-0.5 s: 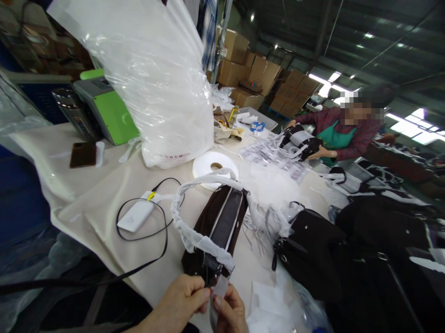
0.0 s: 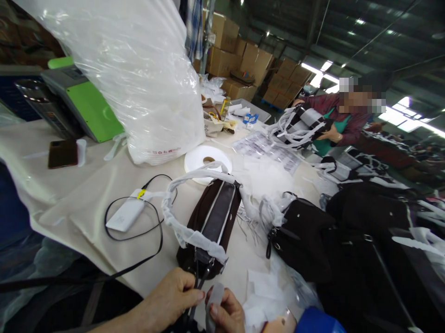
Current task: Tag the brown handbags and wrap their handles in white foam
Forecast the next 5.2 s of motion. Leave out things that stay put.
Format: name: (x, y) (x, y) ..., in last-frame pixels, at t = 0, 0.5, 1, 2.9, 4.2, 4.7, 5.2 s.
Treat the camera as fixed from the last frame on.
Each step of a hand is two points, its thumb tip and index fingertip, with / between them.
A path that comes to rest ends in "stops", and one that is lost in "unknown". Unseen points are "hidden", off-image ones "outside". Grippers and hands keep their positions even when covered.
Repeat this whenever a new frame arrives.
brown handbag with foam-wrapped handle: (211, 223) (209, 223) (205, 225) (209, 228) (207, 233) (206, 231) (206, 228)
white foam strip: (214, 301) (208, 294) (209, 294) (207, 332) outside outside outside
left hand: (204, 292)/(191, 304) (183, 291)/(176, 312) (192, 295)/(181, 314) (197, 298)/(198, 293) (201, 298)/(188, 292) (195, 296)/(185, 290) (194, 261)/(185, 274)
right hand: (215, 311)/(215, 308) (211, 282)/(210, 270) (213, 283)/(210, 278) outside outside (188, 313)/(194, 311) (188, 296)/(193, 300)

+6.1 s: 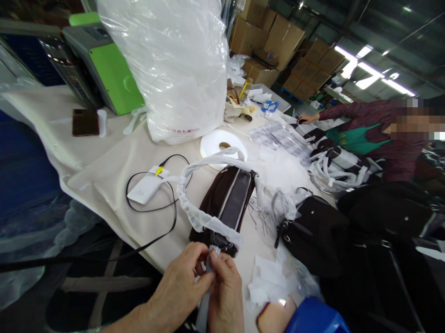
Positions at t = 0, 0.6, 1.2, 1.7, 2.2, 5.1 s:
white foam strip: (205, 296) (196, 288) (200, 291) (195, 285) (199, 286) hidden
left hand: (208, 270)/(211, 261) (214, 259)/(214, 262) (219, 252)/(211, 258) (221, 253)/(212, 259) (218, 256)/(210, 258) unknown
right hand: (215, 254)/(214, 261) (216, 257)/(217, 258) (216, 252)/(215, 261) (218, 253)/(217, 261) (221, 253)/(220, 264) outside

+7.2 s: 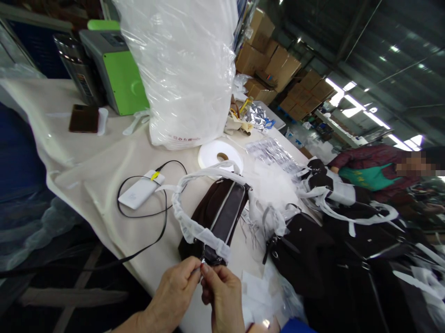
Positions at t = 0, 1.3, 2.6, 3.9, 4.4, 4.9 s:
white foam strip: (202, 263) (202, 267) (204, 263) (192, 280) (175, 304) (169, 306)
left hand: (199, 269)/(200, 281) (198, 270)/(195, 278) (208, 269)/(203, 281) (204, 266)/(201, 271) stops
right hand: (206, 264)/(205, 278) (207, 274)/(202, 279) (208, 261)/(209, 280) (208, 271)/(203, 277) (210, 270)/(203, 273) (205, 267)/(203, 275)

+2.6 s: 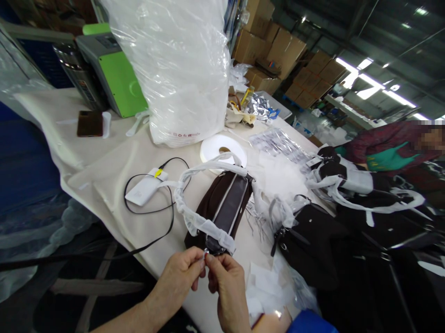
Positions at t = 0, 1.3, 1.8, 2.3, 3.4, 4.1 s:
white foam strip: (206, 254) (195, 270) (179, 292) (173, 295) (185, 289) (178, 312)
left hand: (209, 260)/(205, 271) (205, 256)/(203, 262) (203, 260)/(202, 260) (203, 263)/(204, 263) stops
right hand: (210, 252)/(212, 270) (210, 262)/(206, 267) (213, 261)/(206, 264) (208, 258)/(207, 266) (218, 261)/(214, 257) (210, 258)/(201, 264)

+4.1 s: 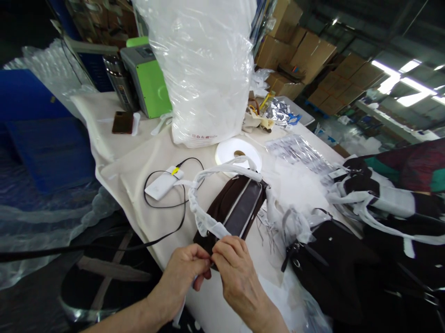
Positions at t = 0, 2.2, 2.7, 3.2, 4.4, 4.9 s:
brown handbag with foam-wrapped handle: (234, 213) (395, 231) outside outside stops
dark handbag with loose white wrapping: (332, 265) (332, 265) (332, 265) (332, 265) (363, 263) (324, 250)

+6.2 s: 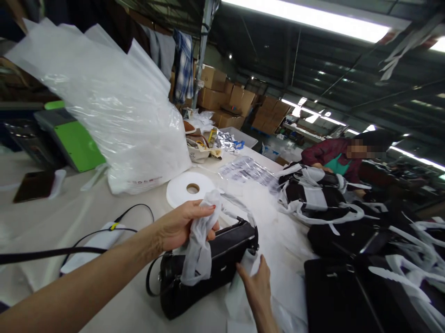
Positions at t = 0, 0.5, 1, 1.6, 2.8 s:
dark handbag with loose white wrapping: (207, 264) (207, 259) (204, 263) (206, 265) (201, 291)
left hand: (216, 208)/(217, 211) (220, 204)/(221, 203) (228, 202)/(225, 200) (216, 184)/(227, 190) (225, 195)/(226, 193)
right hand: (242, 262)/(257, 254) (204, 273)/(201, 266) (187, 263)/(201, 253) (188, 287)/(190, 262) outside

